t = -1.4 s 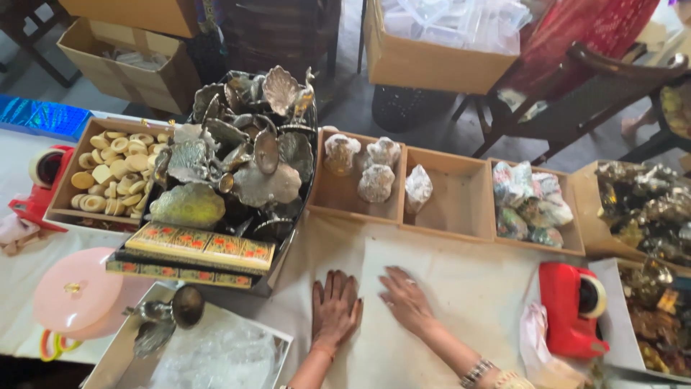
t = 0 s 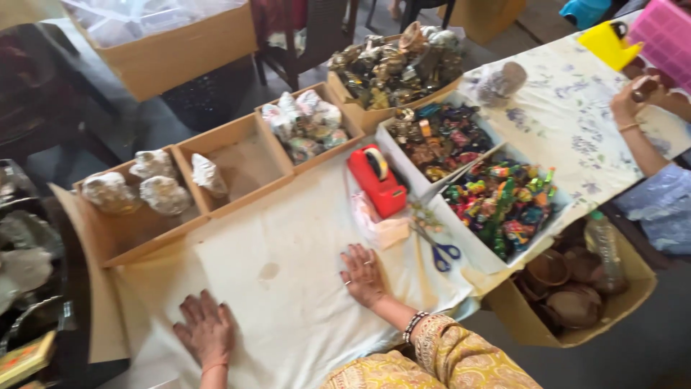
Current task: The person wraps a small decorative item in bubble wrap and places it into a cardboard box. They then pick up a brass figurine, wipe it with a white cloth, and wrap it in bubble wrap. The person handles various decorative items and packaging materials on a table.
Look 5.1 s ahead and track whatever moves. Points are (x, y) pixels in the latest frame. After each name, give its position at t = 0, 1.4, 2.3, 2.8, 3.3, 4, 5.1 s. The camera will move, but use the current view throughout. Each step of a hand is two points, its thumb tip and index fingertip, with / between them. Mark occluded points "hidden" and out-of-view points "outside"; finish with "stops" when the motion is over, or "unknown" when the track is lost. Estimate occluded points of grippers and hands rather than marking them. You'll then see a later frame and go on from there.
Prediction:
brass figurine: (404, 122) (404, 122) (405, 127) (398, 138) (287, 292) (290, 299) (288, 308)
pinkish-white wiping cloth: (378, 221) (378, 221) (378, 221) (378, 221) (378, 221) (359, 224) (345, 290)
left hand: (222, 306)/(201, 291) (321, 329)/(294, 320) (316, 323)/(292, 314) (312, 324)/(286, 315) (321, 350)/(302, 333) (308, 316)/(282, 294) (333, 290)/(326, 281)
right hand: (343, 272)/(343, 254) (508, 168)/(507, 163) (401, 140)/(404, 121) (412, 137)/(414, 127) (305, 277)/(302, 274) (371, 248)/(360, 230) (346, 291)/(338, 280)

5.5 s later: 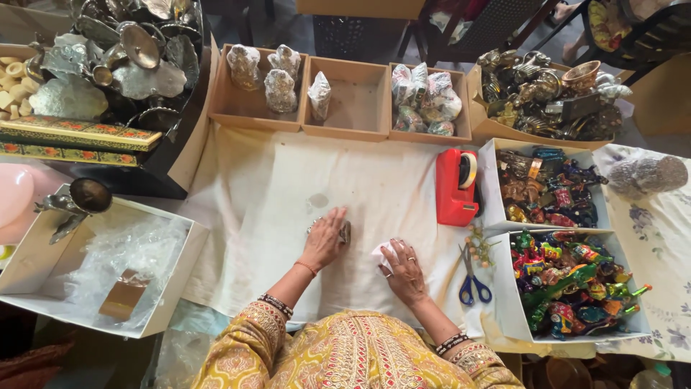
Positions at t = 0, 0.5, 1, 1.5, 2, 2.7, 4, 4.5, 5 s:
brass figurine: (329, 230) (345, 228) (355, 265) (345, 257) (338, 238) (369, 266) (343, 237) (349, 231) (374, 248)
pinkish-white wiping cloth: (384, 253) (388, 227) (360, 251) (362, 248) (358, 252) (394, 258) (386, 241) (391, 219) (386, 210)
left hand: (335, 238)/(343, 208) (347, 238)/(343, 233) (369, 267)/(368, 265) (349, 247)/(357, 253) (344, 235)/(355, 233) (367, 291)/(371, 251) (330, 228)/(346, 241) (356, 249)/(354, 235) (375, 276)/(374, 258)
right hand: (381, 266)/(383, 247) (387, 230)/(387, 220) (360, 234)/(360, 239) (369, 254)/(363, 236) (350, 269)/(355, 241) (385, 252)/(375, 246) (380, 250)/(387, 230) (393, 221)/(393, 213) (391, 205)/(387, 209)

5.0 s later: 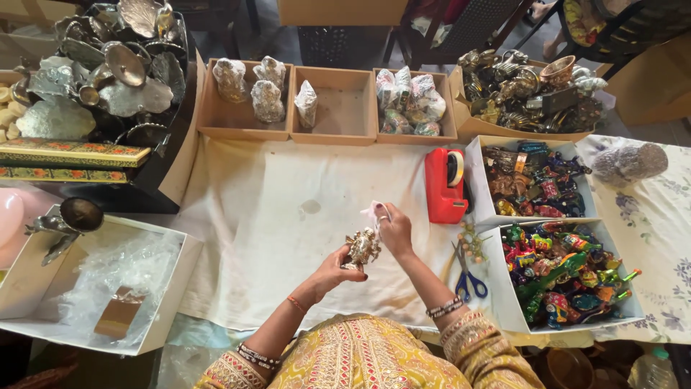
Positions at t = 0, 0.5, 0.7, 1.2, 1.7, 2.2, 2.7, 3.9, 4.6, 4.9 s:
brass figurine: (362, 249) (365, 259) (355, 245) (366, 257) (362, 258) (349, 243) (341, 237) (334, 235) (358, 247) (367, 259)
pinkish-white wiping cloth: (374, 213) (367, 229) (373, 228) (384, 215) (365, 225) (365, 235) (363, 238) (361, 228) (371, 218) (364, 229)
left hand: (364, 277)/(363, 260) (370, 282)/(370, 265) (364, 267)/(360, 252) (374, 283)/(371, 261) (372, 286)/(369, 254) (366, 268)/(358, 251) (341, 238)/(348, 237) (336, 231)/(341, 235) (357, 249)/(359, 238) (364, 262)/(368, 247)
right hand: (378, 207)/(374, 211) (371, 217)/(364, 224) (385, 220)/(377, 224) (385, 210)/(385, 211) (368, 217)/(361, 225) (363, 226)/(352, 233) (367, 224)/(353, 239) (359, 231)/(366, 221) (375, 221)/(369, 222) (366, 234)/(361, 233)

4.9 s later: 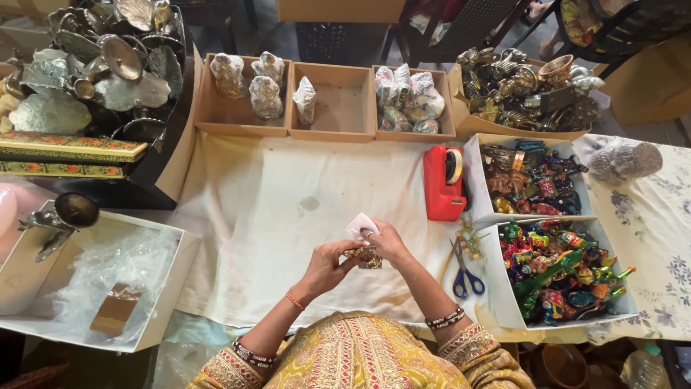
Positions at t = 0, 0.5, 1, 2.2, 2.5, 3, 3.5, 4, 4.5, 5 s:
brass figurine: (364, 256) (332, 226) (347, 234) (357, 240) (340, 231) (347, 223) (339, 228) (314, 222) (326, 235) (337, 252)
pinkish-white wiping cloth: (361, 226) (360, 222) (367, 225) (369, 212) (361, 219) (371, 215) (364, 230) (370, 241) (368, 226) (340, 233)
left hand: (361, 259)/(365, 244) (333, 225)/(330, 219) (351, 248)/(338, 224) (345, 234)/(353, 231) (338, 221)/(342, 215) (339, 228)/(344, 221) (326, 214)/(315, 205) (298, 206)/(305, 200) (306, 212)/(328, 215) (327, 219)/(342, 225)
right hand: (363, 231)/(358, 230) (351, 228)/(364, 210) (372, 231)/(363, 221) (370, 211)/(365, 210) (358, 216)/(366, 200) (379, 201)/(367, 206) (351, 225)/(359, 225) (364, 248)/(374, 229) (373, 238)/(366, 223) (353, 244)/(337, 233)

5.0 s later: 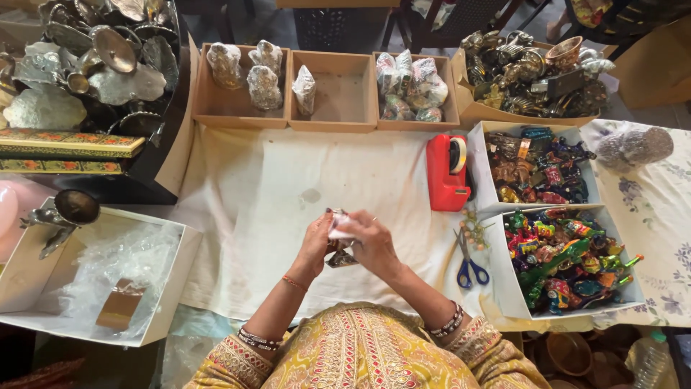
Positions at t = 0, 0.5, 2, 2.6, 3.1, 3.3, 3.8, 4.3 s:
brass figurine: (340, 244) (342, 241) (356, 239) (364, 236) (358, 244) (333, 246) (305, 251) (342, 250)
pinkish-white wiping cloth: (342, 226) (352, 218) (366, 214) (378, 207) (392, 226) (385, 298) (401, 308) (389, 296)
left hand: (329, 212)/(345, 218) (335, 212)/(344, 218) (350, 230)/(354, 236) (354, 240)/(356, 240) (345, 251)/(345, 249) (323, 251)/(323, 252) (295, 257)/(293, 258) (333, 252)/(329, 252)
right hand: (356, 236)/(339, 226) (358, 223)/(355, 213) (371, 218)/(372, 208) (388, 213)/(389, 206) (386, 224)/(392, 222) (383, 308)/(380, 304) (397, 319)/(399, 319) (389, 305)/(387, 295)

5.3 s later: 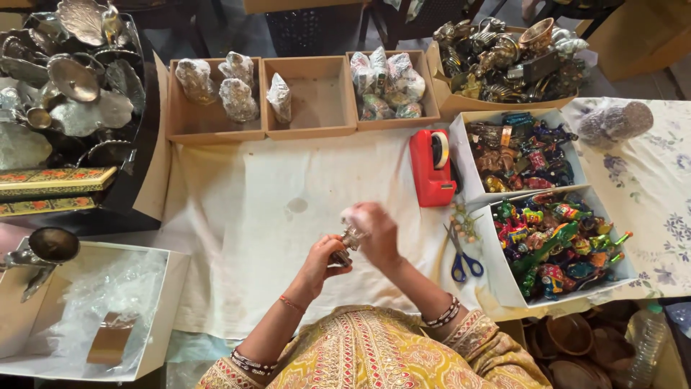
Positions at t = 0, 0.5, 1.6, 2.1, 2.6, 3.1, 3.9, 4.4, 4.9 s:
brass figurine: (349, 241) (358, 250) (314, 225) (353, 256) (346, 231) (349, 236) (325, 222) stops
pinkish-white wiping cloth: (352, 217) (369, 214) (402, 242) (357, 227) (364, 237) (375, 232) (387, 235) (390, 243) (460, 191)
left hand: (341, 245)/(344, 242) (347, 257)/(349, 254) (303, 230)/(308, 236) (347, 257)/(347, 259) (339, 246)/(341, 243) (346, 251)/(347, 246) (309, 233)/(296, 230) (289, 250)/(293, 247) (289, 249)/(292, 247)
right hand: (363, 206)/(368, 203) (372, 203)/(372, 207) (399, 247)/(394, 238) (356, 220)/(355, 219) (356, 219)/(351, 221) (363, 226)/(380, 237) (378, 248)/(384, 228) (399, 257)/(386, 241) (461, 200)/(461, 188)

